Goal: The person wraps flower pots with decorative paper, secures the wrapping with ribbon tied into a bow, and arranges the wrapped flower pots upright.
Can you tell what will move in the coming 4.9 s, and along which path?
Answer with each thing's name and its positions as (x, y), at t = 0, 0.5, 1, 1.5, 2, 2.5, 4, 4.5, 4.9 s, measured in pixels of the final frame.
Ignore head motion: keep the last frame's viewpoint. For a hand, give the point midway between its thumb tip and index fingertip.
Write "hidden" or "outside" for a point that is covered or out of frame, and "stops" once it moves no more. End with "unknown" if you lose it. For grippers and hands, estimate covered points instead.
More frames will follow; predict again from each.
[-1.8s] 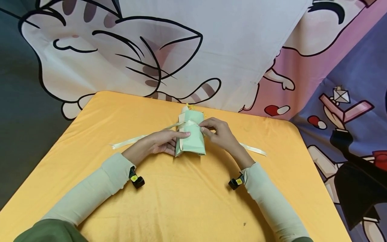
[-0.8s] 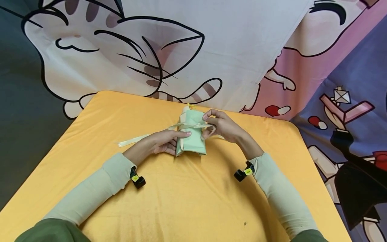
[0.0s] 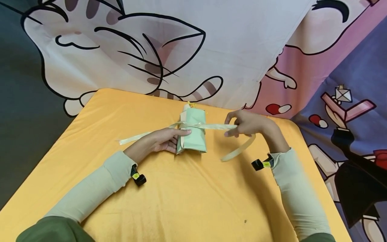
left hand: (187, 137) (187, 137) (183, 139) (180, 133) (168, 133) (161, 132) (158, 132) (163, 124) (174, 129)
right hand: (224, 132) (221, 131) (200, 128) (203, 134) (214, 136) (214, 137) (237, 128) (193, 125) (192, 126)

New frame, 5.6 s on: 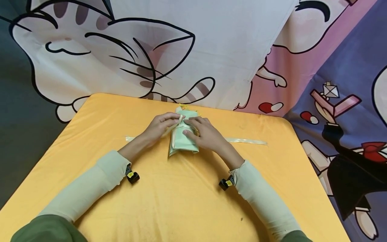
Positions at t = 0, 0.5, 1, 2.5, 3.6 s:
right hand: (183, 126) (180, 125) (178, 120) (235, 129) (177, 123)

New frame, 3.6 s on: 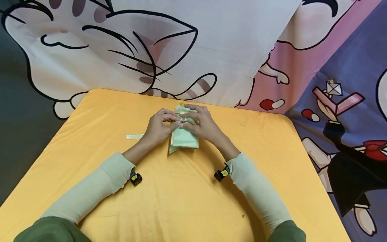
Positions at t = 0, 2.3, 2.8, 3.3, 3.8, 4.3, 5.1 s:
left hand: (180, 123) (150, 110) (168, 115) (171, 123) (191, 147) (196, 154) (188, 120)

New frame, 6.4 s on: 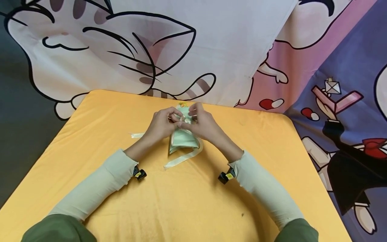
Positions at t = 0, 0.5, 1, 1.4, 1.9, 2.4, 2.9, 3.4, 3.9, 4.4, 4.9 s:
right hand: (183, 119) (206, 142) (207, 120) (182, 123) (186, 118) (188, 126) (186, 119) (181, 119) (181, 121) (181, 120) (184, 117)

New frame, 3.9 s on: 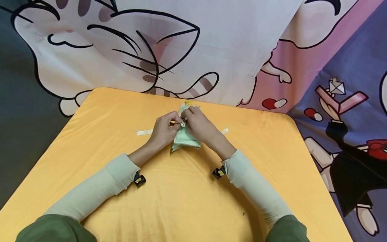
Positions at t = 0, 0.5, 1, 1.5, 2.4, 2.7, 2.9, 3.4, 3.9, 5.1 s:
right hand: (184, 119) (184, 118) (187, 116) (189, 118) (183, 116) (183, 114) (183, 113) (184, 110) (197, 115) (210, 129)

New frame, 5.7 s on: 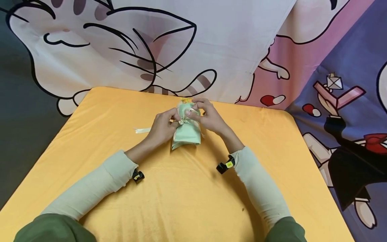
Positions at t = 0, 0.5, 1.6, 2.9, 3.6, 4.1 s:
flower pot wrapped in mint green paper: (187, 124) (187, 125) (187, 124) (187, 125) (188, 109) (190, 106)
cream satin ribbon: (184, 120) (184, 120) (187, 120) (189, 118) (190, 112) (189, 121)
left hand: (178, 122) (179, 120) (172, 117) (181, 125) (183, 106) (180, 106)
right hand: (189, 115) (188, 117) (199, 117) (193, 125) (193, 107) (195, 108)

